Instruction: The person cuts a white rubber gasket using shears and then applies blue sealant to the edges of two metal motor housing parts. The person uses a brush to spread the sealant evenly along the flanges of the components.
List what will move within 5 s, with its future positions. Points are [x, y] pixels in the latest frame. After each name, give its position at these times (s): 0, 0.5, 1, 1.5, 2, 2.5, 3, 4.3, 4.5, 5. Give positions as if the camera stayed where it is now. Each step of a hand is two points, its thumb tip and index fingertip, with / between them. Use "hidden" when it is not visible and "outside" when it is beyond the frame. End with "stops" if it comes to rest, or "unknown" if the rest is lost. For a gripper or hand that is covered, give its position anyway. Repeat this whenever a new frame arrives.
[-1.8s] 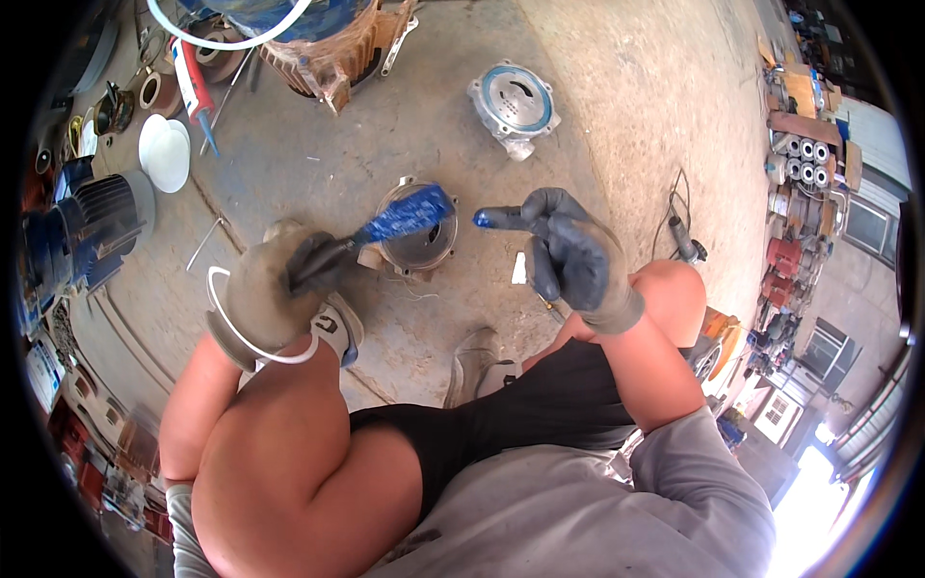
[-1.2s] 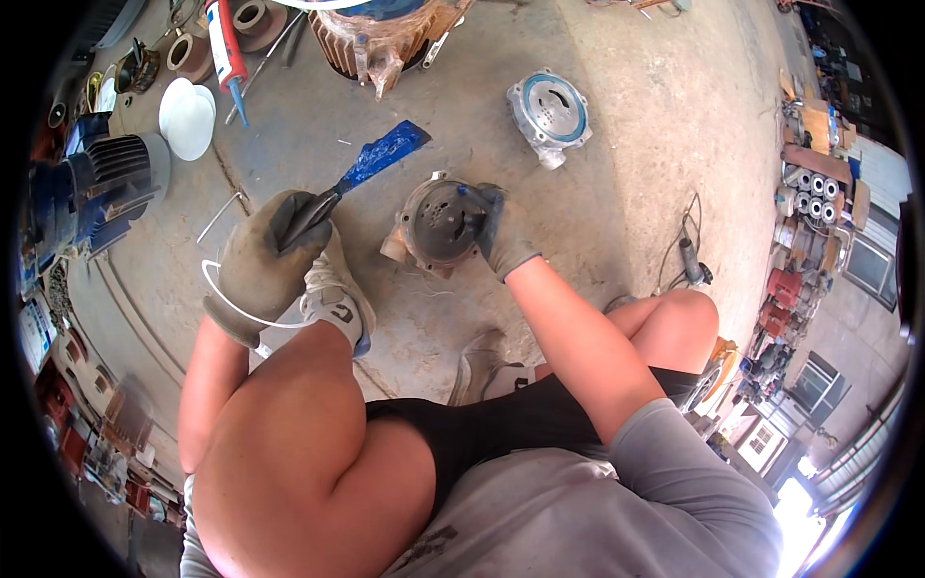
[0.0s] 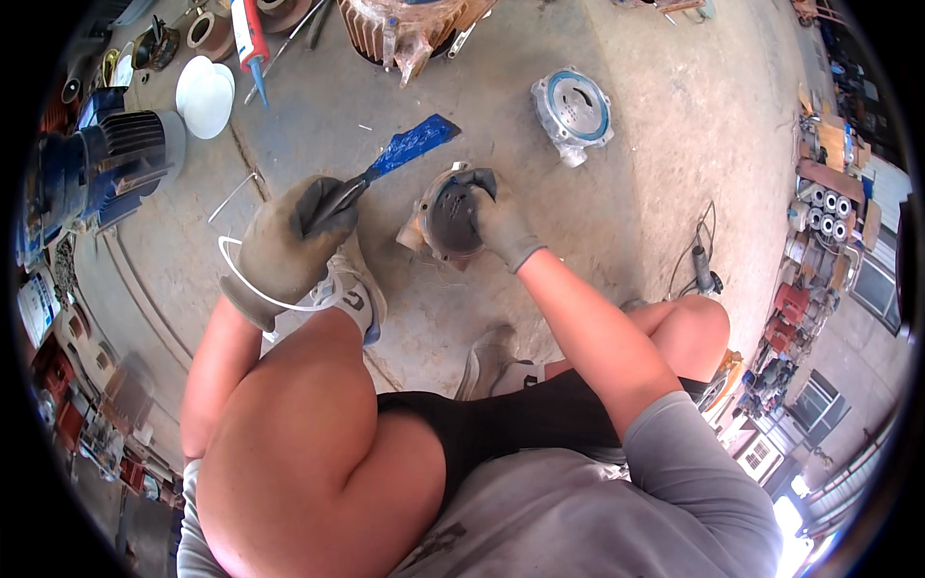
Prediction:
putty knife coated in blue sealant: [383, 165] [384, 165] [394, 167] [405, 171] [403, 187] [398, 195] [389, 165] [391, 167] [391, 168] [395, 159]
white gasket ring: [279, 273] [281, 274] [284, 271] [284, 270] [302, 266] [298, 269] [287, 259] [297, 255] [288, 266] [293, 256]
left hand: [345, 221]/[344, 198] [348, 225]/[346, 197] [354, 217]/[355, 199] [365, 219]/[363, 196] [366, 231]/[360, 212] [361, 236]/[358, 208] [351, 212]/[350, 194] [352, 216]/[350, 195] [352, 217]/[349, 196] [355, 210]/[353, 188]
right hand: [469, 191]/[471, 180] [491, 274]/[478, 252] [508, 233]/[506, 208] [476, 270]/[469, 261] [485, 235]/[484, 193] [491, 223]/[478, 204] [529, 212]/[518, 207] [509, 218]/[502, 191] [508, 222]/[500, 196] [471, 267]/[472, 257]

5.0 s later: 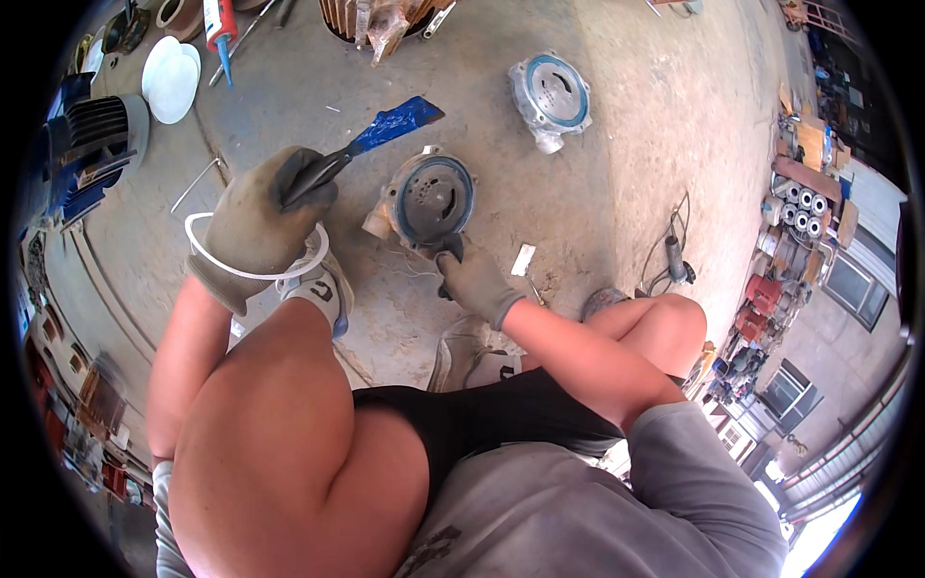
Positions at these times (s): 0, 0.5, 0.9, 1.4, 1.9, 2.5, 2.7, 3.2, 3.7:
putty knife coated in blue sealant: [366, 140] [365, 142] [363, 146] [356, 136] [364, 137] [364, 130] [360, 126] [378, 160] [393, 141]
white gasket ring: [256, 246] [254, 252] [253, 258] [251, 245] [255, 241] [264, 242] [266, 231] [324, 204] [360, 162]
left hand: [321, 194]/[320, 171] [320, 198]/[319, 172] [322, 200]/[318, 176] [316, 195]/[312, 171] [321, 196]/[317, 172] [327, 184]/[319, 167] [326, 182]/[315, 167] [338, 206]/[333, 191] [354, 194]/[341, 176]
right hand: [443, 254]/[444, 244] [483, 235]/[462, 226] [459, 244]/[451, 232] [422, 199]/[397, 205] [434, 265]/[424, 251] [337, 289]/[342, 241] [324, 275]/[332, 242] [392, 224]/[402, 208] [396, 220]/[405, 202]

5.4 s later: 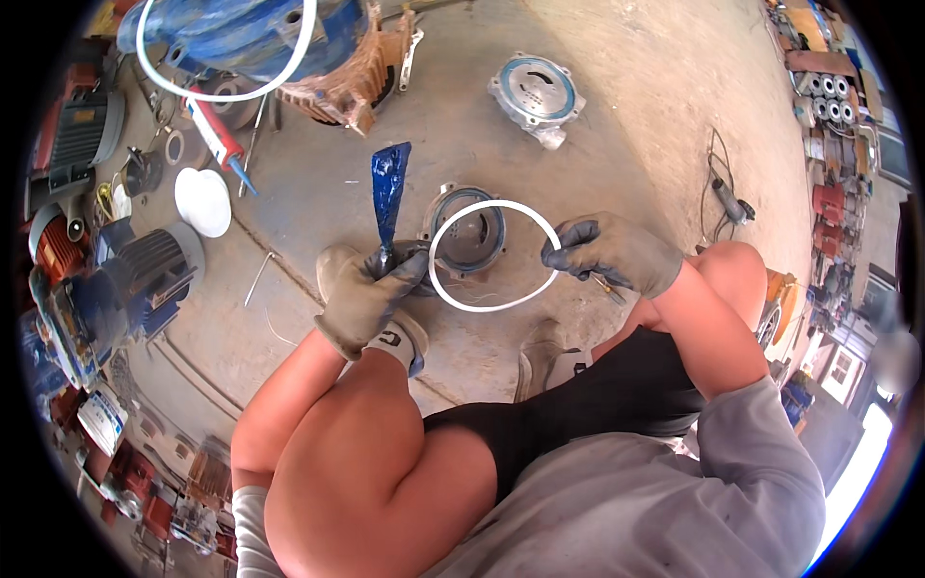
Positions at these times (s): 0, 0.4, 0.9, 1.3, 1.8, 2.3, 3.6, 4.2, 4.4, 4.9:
putty knife coated in blue sealant: [387, 217] [384, 219] [357, 212] [358, 209] [372, 212] [375, 206] [339, 213] stops
white gasket ring: [494, 256] [485, 253] [467, 257] [466, 255] [464, 262] [461, 257] [465, 232] stops
left hand: [421, 262]/[426, 252] [414, 262]/[418, 251] [402, 254]/[405, 246] [399, 251]/[403, 242] [404, 258]/[406, 247] [401, 254]/[399, 240] [387, 244]/[390, 226] stops
right hand: [552, 263]/[554, 264] [539, 242]/[542, 251] [534, 229]/[529, 247] [533, 234]/[527, 244] [534, 241]/[520, 236] [530, 250]/[521, 245] [498, 244]/[498, 255] [497, 247]/[499, 255] [499, 245]/[499, 252] [505, 254]/[510, 253]

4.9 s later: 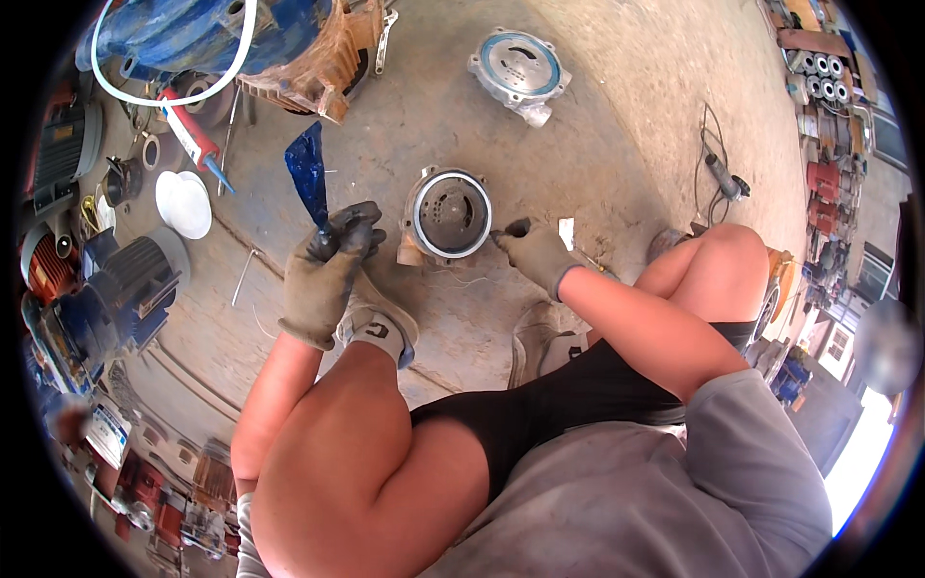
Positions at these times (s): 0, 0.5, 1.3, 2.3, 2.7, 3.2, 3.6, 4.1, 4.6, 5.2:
right hand: [494, 237]/[500, 236] [454, 278]/[444, 255] [478, 208]/[471, 188] [445, 219]/[437, 201] [496, 268]/[479, 262] [509, 233]/[499, 226] [496, 214]/[496, 210] [464, 199]/[459, 180] [502, 258]/[495, 239] [460, 258]/[446, 243]

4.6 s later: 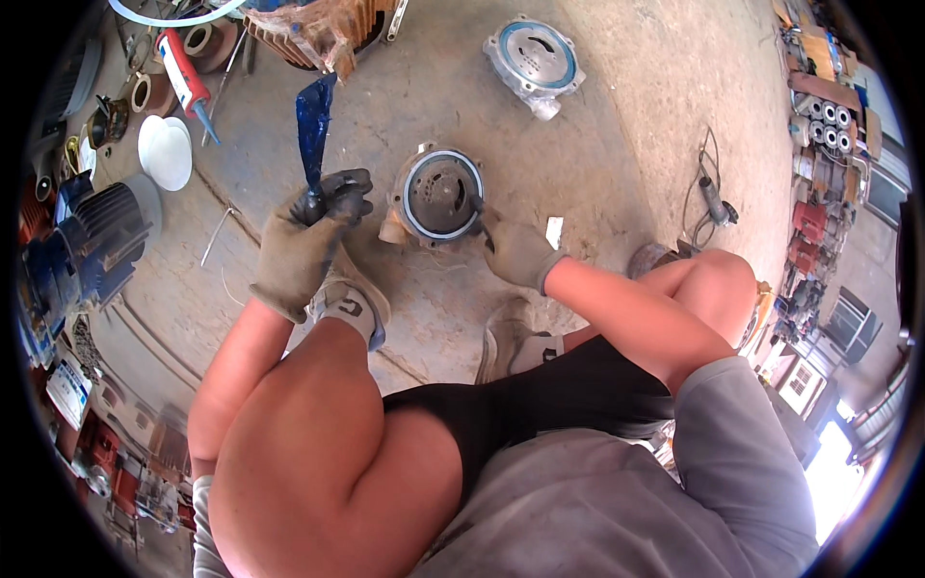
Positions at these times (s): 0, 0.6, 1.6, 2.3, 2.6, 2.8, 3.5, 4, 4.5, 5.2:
putty knife coated in blue sealant: [312, 156] [321, 162] [322, 159] [322, 159] [322, 159] [322, 155] [332, 157] [360, 174] [352, 198] [266, 173]
left hand: [352, 203]/[360, 178] [357, 206]/[365, 182] [357, 208]/[363, 181] [355, 211]/[361, 184] [355, 208]/[361, 182] [357, 206]/[361, 182] [363, 207]/[369, 183] [366, 224]/[372, 209] [355, 223]/[358, 208] [296, 193]/[304, 174]
right hand: [487, 247]/[481, 226] [444, 241]/[431, 224] [483, 176]/[476, 166] [432, 217]/[423, 194] [436, 237]/[427, 218] [437, 239]/[426, 223] [471, 217]/[474, 198] [456, 217]/[448, 193] [453, 215]/[445, 173] unknown

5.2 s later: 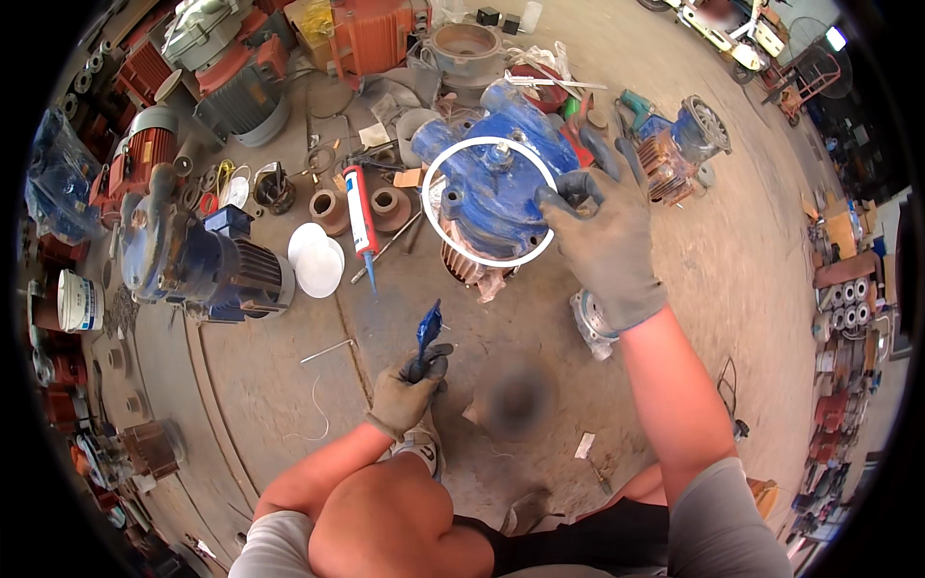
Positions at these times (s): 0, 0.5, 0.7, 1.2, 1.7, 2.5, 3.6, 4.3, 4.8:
putty knife coated in blue sealant: [425, 341] [426, 342] [418, 346] [422, 354] [416, 352] [418, 346] [405, 349] [417, 355] [412, 357]
white gasket ring: [490, 201] [480, 208] [612, 228] [607, 295] [602, 310] stops
right hand: [550, 198]/[569, 188] [567, 231]/[564, 220] [689, 265]/[677, 251] [628, 306]/[624, 310] [621, 316]/[617, 325] [616, 310]/[615, 322] [583, 311]/[583, 307] [630, 299]/[629, 322] [602, 317]/[604, 330]

